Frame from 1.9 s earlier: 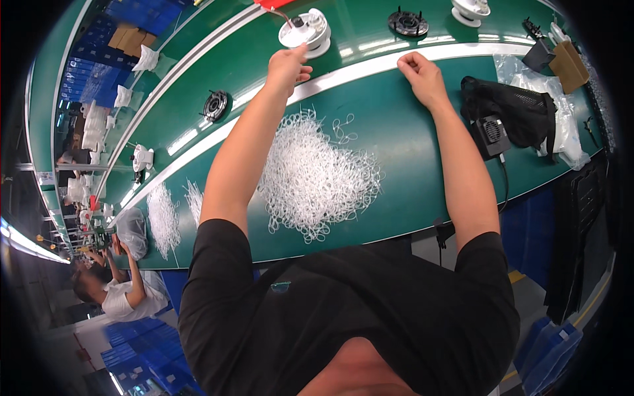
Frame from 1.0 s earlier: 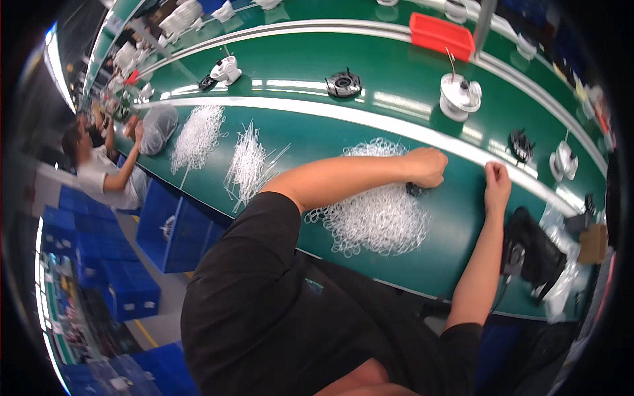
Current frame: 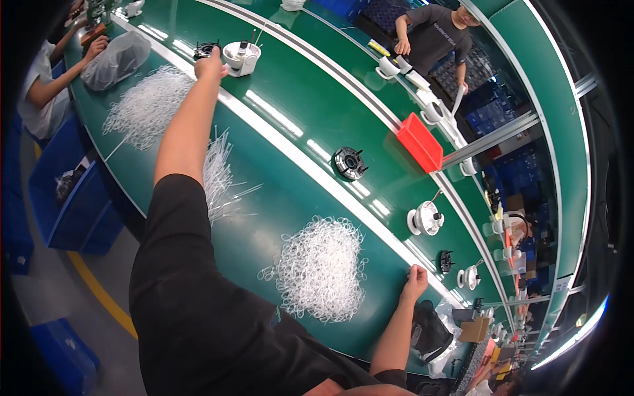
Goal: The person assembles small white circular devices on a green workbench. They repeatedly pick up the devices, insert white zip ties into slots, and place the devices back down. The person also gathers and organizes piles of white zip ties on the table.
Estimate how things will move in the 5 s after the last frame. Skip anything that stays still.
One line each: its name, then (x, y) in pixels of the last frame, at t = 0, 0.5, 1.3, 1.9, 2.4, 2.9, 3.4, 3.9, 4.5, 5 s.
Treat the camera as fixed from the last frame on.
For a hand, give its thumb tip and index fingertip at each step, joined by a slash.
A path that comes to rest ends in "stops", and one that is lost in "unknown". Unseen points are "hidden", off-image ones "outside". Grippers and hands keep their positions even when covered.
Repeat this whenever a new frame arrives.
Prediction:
white circular device: (241, 57) (259, 57) (420, 281) (417, 294) (419, 296) (422, 298) (419, 298) (419, 296) (415, 295) (432, 258)
looped white zip tie: hidden hidden hidden hidden (402, 246) (415, 256) (412, 261) (409, 262) (405, 261) hidden
left hand: (219, 48)/(221, 61) (247, 61)/(244, 65) (388, 255)/(390, 252) (382, 269)/(380, 268) (407, 249)/(405, 244) (417, 260)/(419, 253) (409, 266)/(407, 263) (401, 262)/(405, 263) (403, 259)/(404, 252) (415, 226)/(408, 230)

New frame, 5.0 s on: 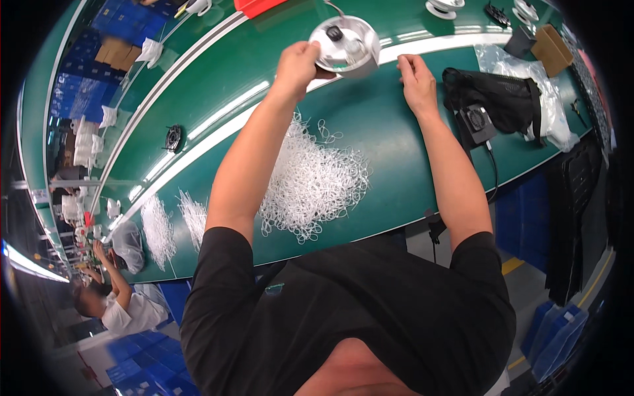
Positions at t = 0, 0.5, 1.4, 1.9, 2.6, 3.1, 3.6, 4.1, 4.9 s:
white circular device: (345, 47) (298, 67) (196, 133) stops
pile of looped white zip ties: (310, 180) (310, 180) (304, 154) (306, 156) (303, 160) (300, 155) stops
white zip tie: hidden hidden hidden hidden hidden (228, 214) (224, 220) (239, 204) (248, 190)
left hand: (318, 43)/(327, 50) (239, 62)/(246, 68) (249, 175)/(241, 167) (250, 180)/(239, 170) (248, 189)/(237, 185) (226, 227)/(221, 226) (223, 225)/(220, 224) (239, 208)/(237, 203) (243, 189)/(242, 184)
right hand: (401, 58)/(401, 60) (377, 71)/(380, 55) (319, 205)/(301, 201) (350, 176)/(355, 146) (364, 130)/(375, 109) (346, 122)/(350, 99) (297, 147)/(289, 138) (243, 202)/(235, 192) (250, 193)/(249, 187)

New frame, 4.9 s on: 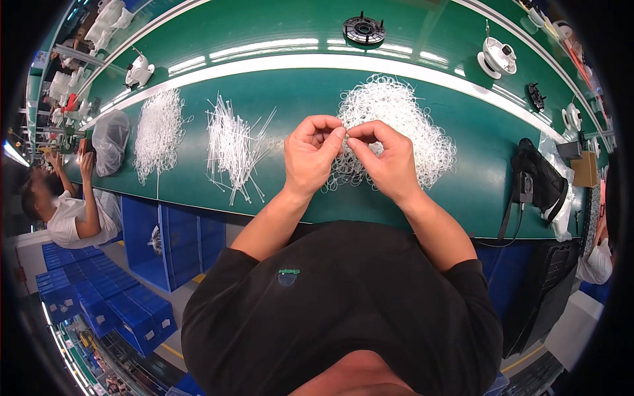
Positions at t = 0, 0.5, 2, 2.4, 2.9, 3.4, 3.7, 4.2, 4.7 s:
white zip tie: hidden hidden (268, 121) (268, 121) (272, 114) (332, 139) (340, 135) stops
left hand: (341, 130)/(340, 124) (338, 130)/(336, 126) (260, 133)/(256, 135) (258, 137)/(253, 136) (260, 128)/(257, 127) (324, 145)/(322, 143) (335, 137)/(333, 129) (340, 133)/(339, 128) (333, 128)/(334, 122)
right hand: (354, 139)/(354, 133) (356, 134)/(358, 130) (372, 134)/(372, 130) (370, 139)/(371, 135) (363, 141)/(365, 129) (356, 140)/(352, 133) (347, 141)/(347, 138) (355, 135)/(357, 122) (352, 137)/(350, 134)

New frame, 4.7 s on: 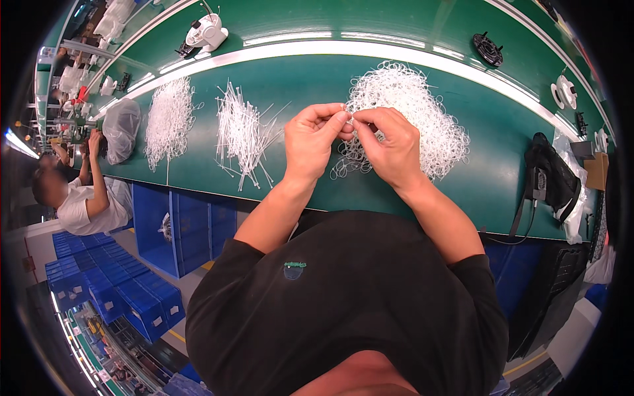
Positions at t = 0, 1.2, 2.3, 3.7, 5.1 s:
white zip tie: hidden (267, 112) (345, 120) (346, 124) hidden
left hand: (343, 113)/(343, 107) (265, 126)/(262, 125) (340, 122)/(338, 117) (344, 129)/(344, 124) (268, 101)/(267, 99)
right hand: (361, 122)/(360, 119) (380, 116)/(382, 114) (351, 128)/(351, 127) (354, 128)/(355, 121) (367, 126)/(370, 115)

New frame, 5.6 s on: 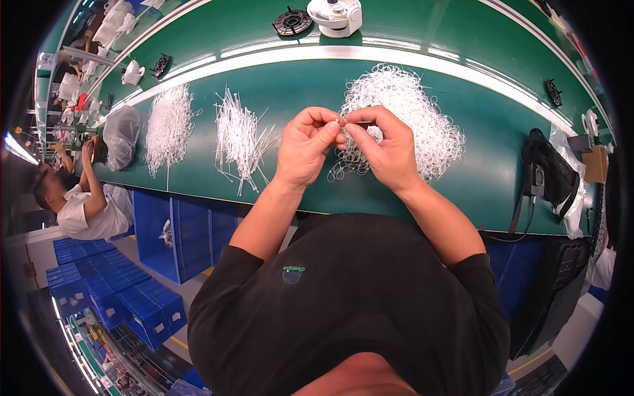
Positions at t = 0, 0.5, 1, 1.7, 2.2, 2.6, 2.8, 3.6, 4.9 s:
white zip tie: hidden hidden hidden hidden (263, 114) (254, 107) (296, 116) (341, 112) (343, 116)
left hand: (332, 123)/(334, 117) (325, 118)/(328, 116) (328, 121)/(329, 117) (270, 109)/(266, 109) (258, 117)/(254, 119) (247, 97)/(246, 99) (276, 95)/(279, 97) (332, 118)/(335, 107) (342, 126)/(348, 114)
right hand: (352, 127)/(353, 118) (353, 127)/(350, 121) (350, 130)/(347, 125) (376, 122)/(376, 117) (376, 127)/(376, 121) (366, 128)/(368, 121) (336, 130)/(341, 120) (351, 121)/(355, 110) (348, 122)/(352, 110)

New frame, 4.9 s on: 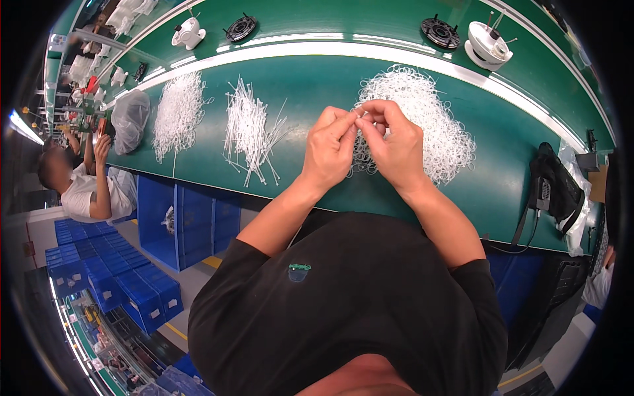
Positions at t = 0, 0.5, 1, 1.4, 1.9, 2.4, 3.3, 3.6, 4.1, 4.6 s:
white zip tie: (358, 114) (359, 121) (382, 112) hidden hidden hidden hidden hidden hidden hidden
white zip tie: hidden (277, 114) (284, 115) (288, 115) (348, 124) (377, 110) (373, 107) (373, 109) hidden hidden
left hand: (355, 124)/(362, 112) (354, 124)/(355, 119) (307, 118)/(301, 117) (278, 127)/(273, 127) (336, 128)/(332, 128) (370, 110)/(369, 107) (364, 108)/(367, 101) (367, 113)/(370, 106) (374, 117)/(380, 102) (358, 119)/(360, 115)
right hand: (362, 120)/(367, 108) (362, 124)/(371, 119) (383, 118)/(389, 112) (385, 118)/(389, 109) (365, 128)/(364, 124) (381, 119)/(378, 118) (383, 114)/(381, 108) (381, 115)/(379, 109) (382, 122)/(393, 112) (546, 82)/(551, 77)

